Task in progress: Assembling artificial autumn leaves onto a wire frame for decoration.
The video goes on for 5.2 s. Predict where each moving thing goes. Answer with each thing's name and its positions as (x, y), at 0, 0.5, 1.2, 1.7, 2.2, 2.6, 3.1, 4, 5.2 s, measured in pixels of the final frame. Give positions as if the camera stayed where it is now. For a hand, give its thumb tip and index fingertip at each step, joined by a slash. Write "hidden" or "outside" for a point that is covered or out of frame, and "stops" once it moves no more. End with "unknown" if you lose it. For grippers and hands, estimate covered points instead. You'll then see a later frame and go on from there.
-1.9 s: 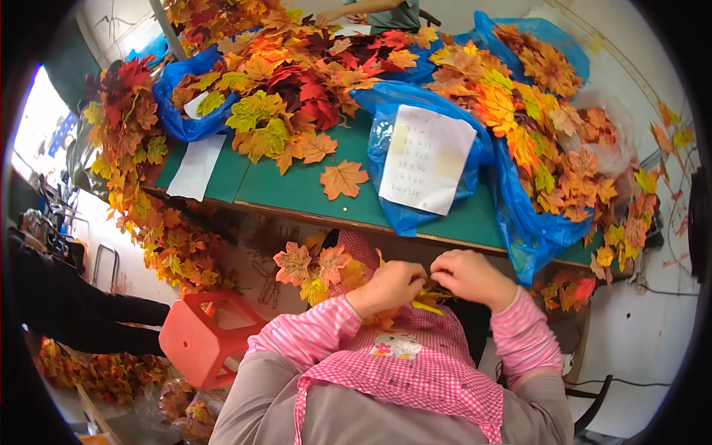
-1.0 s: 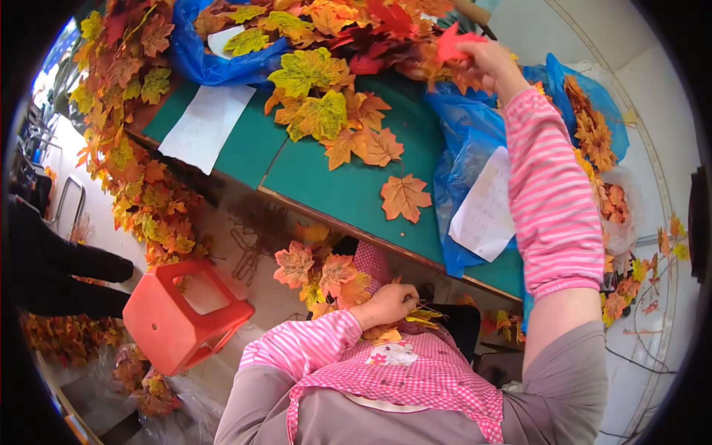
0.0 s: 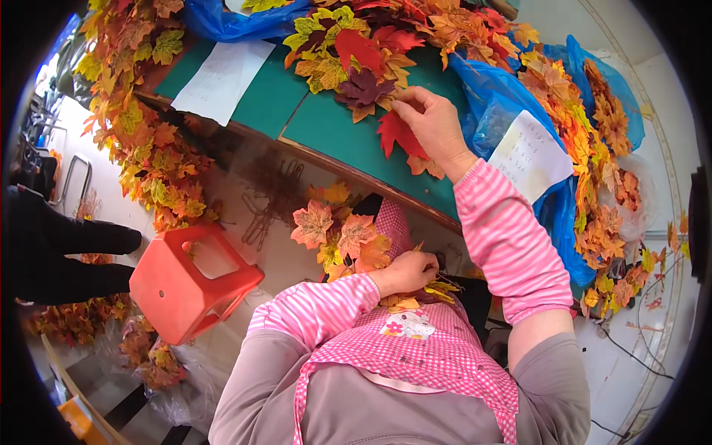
wire stem garland with autumn leaves: (373, 259) (371, 255) (397, 270) (397, 274) (397, 271) (395, 269) (405, 276) (432, 259) (395, 261)
red maple leaf: hidden (536, 181) (477, 290) (476, 291) (472, 294) (467, 307) (461, 324) hidden (434, 304)
left hand: (434, 272)/(434, 268) (431, 271)/(431, 267) (461, 260)/(461, 256) (458, 267)/(459, 263) (457, 268)/(460, 263) (457, 267)/(458, 262) (456, 272)/(451, 275) (461, 284)/(469, 273) (446, 268)/(444, 265)
right hand: (395, 104)/(397, 101) (566, 124)/(559, 118) (483, 267)/(482, 261) (481, 267)/(482, 262) (477, 268)/(477, 264) (470, 268)/(469, 265) (466, 301)/(468, 296) (492, 284)/(495, 273) (607, 158)/(605, 153)

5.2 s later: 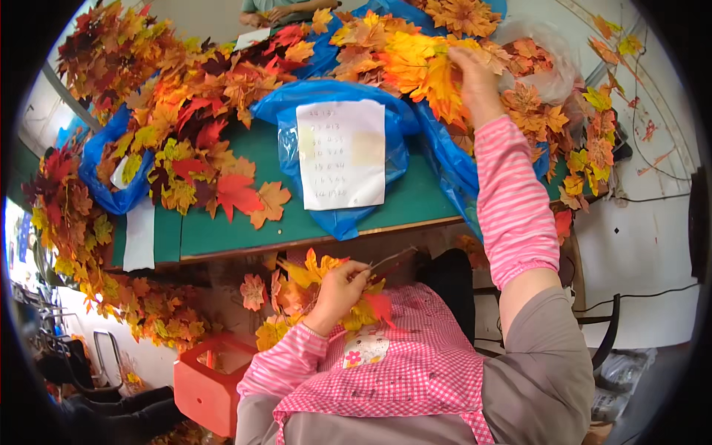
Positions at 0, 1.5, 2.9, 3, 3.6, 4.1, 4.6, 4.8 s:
red maple leaf: (379, 307) (388, 300) (386, 300) (386, 300) (389, 301) (385, 273) (371, 243) hidden
yellow-orange maple leaf: (434, 61) (408, 271) (411, 267) (411, 268) (401, 275) (398, 304) (400, 294) (408, 287)
left hand: (368, 271)/(369, 269) (375, 259)/(375, 257) (376, 261)/(376, 256) (376, 262)/(376, 257) (373, 264)/(374, 259) (371, 279)/(373, 279) (377, 270)/(380, 259) (381, 268)/(384, 259)
right hand: (452, 49)/(450, 46) (392, 249)/(388, 245) (391, 248)/(386, 247) (392, 248)/(387, 246) (385, 256)/(381, 250) (403, 270)/(398, 267) (394, 257)/(392, 257) (403, 267)/(397, 254)

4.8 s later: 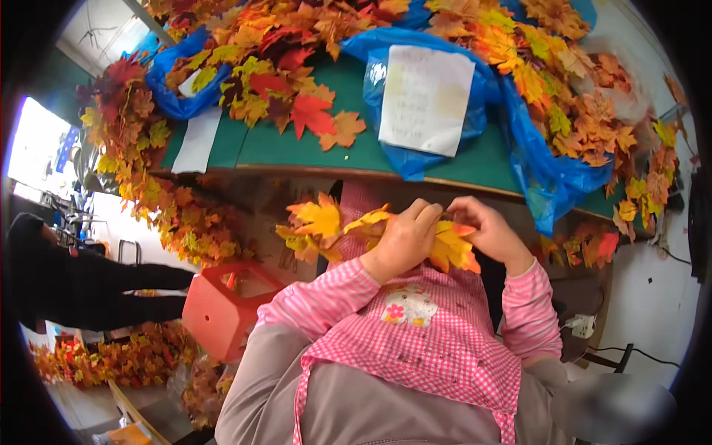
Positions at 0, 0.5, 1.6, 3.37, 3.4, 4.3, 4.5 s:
wire stem garland with autumn leaves: (362, 225) (343, 229) (357, 232) (368, 225) (366, 226) (361, 229) (359, 223)
yellow-orange maple leaf: (454, 247) (397, 257) (409, 255) (434, 257) (433, 257) (435, 254) (429, 249)
yellow-green maple leaf: hidden hidden hidden (463, 230) (460, 232) (433, 224) (436, 221)
left hand: (433, 220)/(438, 211) (397, 233)/(402, 223) (397, 231)/(397, 229) (427, 220)/(429, 215) (427, 218)/(428, 213) (422, 221)/(424, 217) (416, 211)/(417, 209)
right hand: (453, 227)/(451, 213) (488, 222)/(482, 230) (488, 221)/(483, 219) (461, 207)/(458, 202) (457, 209)/(454, 204) (436, 214)/(432, 206) (431, 211)/(430, 204)

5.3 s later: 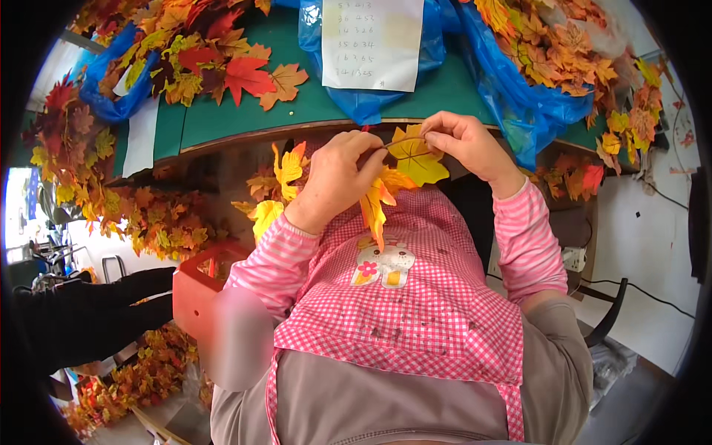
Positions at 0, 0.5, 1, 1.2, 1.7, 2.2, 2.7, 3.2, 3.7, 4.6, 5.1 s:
wire stem garland with autumn leaves: (317, 178) (333, 198) (327, 185) (325, 183) (324, 180) (333, 188) (336, 195) (332, 192) (332, 194) (327, 191) (317, 198)
red maple leaf: hidden hidden hidden hidden (361, 152) (373, 165) (379, 172) hidden hidden hidden hidden
yellow-orange maple leaf: (378, 200) (398, 219) (394, 218) (390, 217) (389, 221) (409, 233) (409, 237) (400, 223) (398, 224) (393, 226) (397, 222)
yellow-green maple leaf: (417, 156) (426, 191) (420, 195) (417, 194) (421, 184) (424, 189) (420, 185) (416, 182) (416, 191) (414, 203) (413, 175)
tan-orange maple leaf: hidden hidden hidden outside outside (443, 214) (440, 203) (435, 182) (429, 183) (423, 193) (402, 196)
left hand: (381, 150)/(379, 144) (410, 171)/(410, 166) (403, 179)/(404, 174) (400, 178)/(401, 173) (403, 186)/(409, 171) (418, 193)/(424, 176) (422, 202)/(425, 188) (406, 171)/(406, 163) (405, 168)/(403, 162) (403, 175)/(403, 172) (403, 162)/(404, 178)
right hand: (428, 139)/(420, 137) (449, 112)/(447, 110) outside outside outside (437, 181)/(435, 175) (433, 174)/(434, 172) (434, 152)/(430, 149) (427, 158)/(423, 153) (416, 170)/(415, 165) (412, 192)/(408, 175)

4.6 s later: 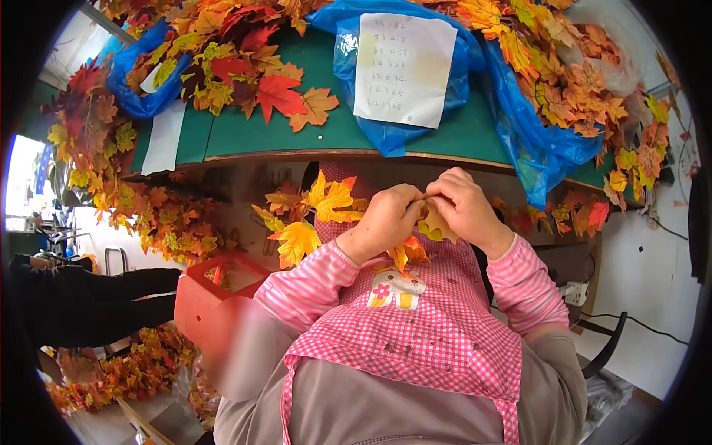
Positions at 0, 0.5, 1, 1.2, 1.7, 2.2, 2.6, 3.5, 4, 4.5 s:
wire stem garland with autumn leaves: (347, 211) (336, 218) (353, 209) (356, 204) (375, 205) (367, 217) (350, 227) stops
yellow-orange maple leaf: (407, 250) (411, 246) (401, 237) (403, 239) (408, 245) hidden hidden hidden hidden hidden
yellow-green maple leaf: (429, 229) (431, 203) (431, 174) (442, 185) (438, 210) (434, 232) (431, 249) hidden hidden hidden
tan-orange maple leaf: (438, 220) (418, 222) (447, 200) (446, 205) (444, 219) (426, 231) (418, 230) (425, 235) stops
salmon-orange maple leaf: hidden hidden hidden hidden hidden hidden (551, 99) (458, 217) (453, 220) (447, 228)
left hand: (421, 202)/(420, 199) (421, 190)/(421, 205) (421, 197)/(422, 186) (421, 200)/(433, 182) (438, 200)/(435, 200) (436, 202)/(438, 200) (423, 199)/(423, 199) stops
right hand: (433, 198)/(433, 193) (429, 218)/(427, 203) (472, 183)/(460, 176) (475, 182)/(465, 170) (472, 199)/(471, 184) (540, 100)/(539, 101) (544, 97)/(544, 95) (451, 189)/(453, 185) (445, 191)/(442, 188) (435, 194)/(435, 190)

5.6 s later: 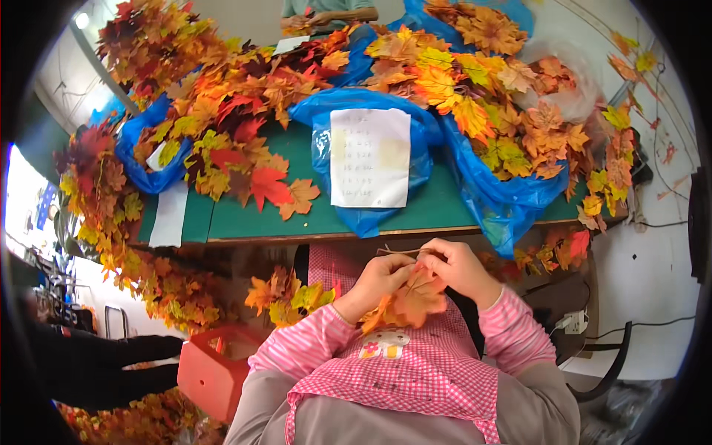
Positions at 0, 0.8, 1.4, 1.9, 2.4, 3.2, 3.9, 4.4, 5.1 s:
red maple leaf: (337, 290) (329, 285) (329, 289) (332, 292) (334, 279) stops
yellow-orange maple leaf: (376, 315) (361, 317) (363, 320) hidden hidden hidden hidden hidden hidden
salmon-orange maple leaf: (423, 294) (410, 290) (411, 292) (413, 282) (402, 286) (402, 291) (404, 292) (405, 293) (411, 297)
yellow maple leaf with orange tips: hidden (475, 100) (503, 105) (455, 272) (422, 272) (420, 275) (422, 274) (421, 277) hidden
left hand: (412, 269)/(416, 267) (397, 268)/(403, 270) (397, 270)/(403, 272) (402, 266)/(402, 264) (396, 258)/(398, 253) (396, 256)/(398, 252) (396, 257)/(399, 256) stops
right hand: (424, 259)/(423, 258) (487, 72)/(483, 71) (501, 76)/(489, 80) (438, 245)/(439, 243) (415, 253)/(412, 246) (416, 254)/(411, 248) (416, 253)/(414, 248) (414, 255)/(412, 251) (410, 261)/(408, 257)

